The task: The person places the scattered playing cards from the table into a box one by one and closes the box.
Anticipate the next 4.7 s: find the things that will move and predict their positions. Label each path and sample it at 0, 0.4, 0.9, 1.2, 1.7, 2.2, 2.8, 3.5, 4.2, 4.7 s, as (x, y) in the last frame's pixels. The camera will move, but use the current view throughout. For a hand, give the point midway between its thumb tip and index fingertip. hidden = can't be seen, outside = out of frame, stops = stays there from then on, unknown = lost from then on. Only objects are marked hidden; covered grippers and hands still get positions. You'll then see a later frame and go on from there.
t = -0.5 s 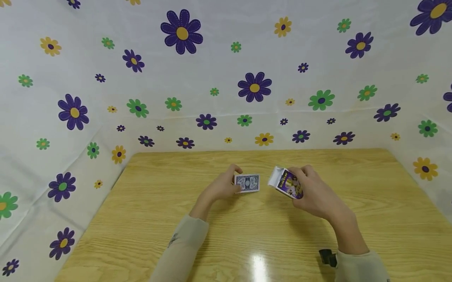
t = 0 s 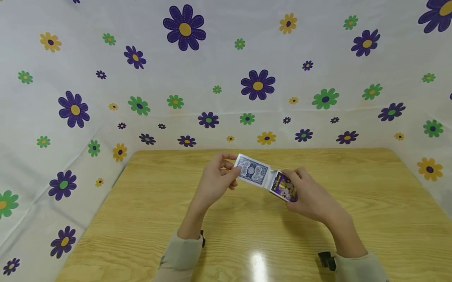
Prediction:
blue-backed playing card: (251, 170) (256, 175) (256, 174) (257, 175) (265, 177) (271, 178) hidden hidden hidden hidden
purple playing card box: (284, 186) (283, 187) (282, 188) (282, 188) (282, 188) (283, 186) (284, 182) (277, 172) (268, 185) (267, 189)
left hand: (231, 163) (236, 165) (236, 165) (237, 166) (247, 171) (256, 179) (259, 189) (254, 169) (251, 173) (248, 172)
right hand: (274, 185) (273, 185) (271, 184) (271, 185) (271, 185) (272, 183) (274, 180) (266, 170) (262, 173) (263, 175)

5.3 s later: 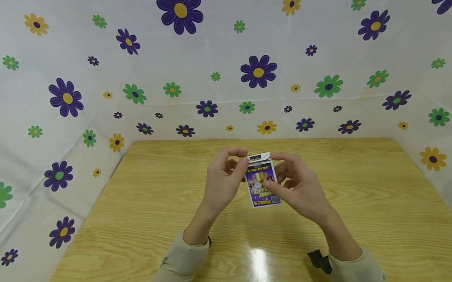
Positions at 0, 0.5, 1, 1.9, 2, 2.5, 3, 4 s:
purple playing card box: (263, 183) (262, 186) (263, 186) (266, 180) (269, 178) (270, 173) (265, 168) (265, 169)
left hand: (240, 156) (240, 161) (242, 165) (251, 171) (253, 173) (253, 174) (252, 167) (253, 166)
right hand: (259, 169) (257, 170) (257, 171) (262, 167) (265, 165) (267, 160) (262, 165) (261, 171)

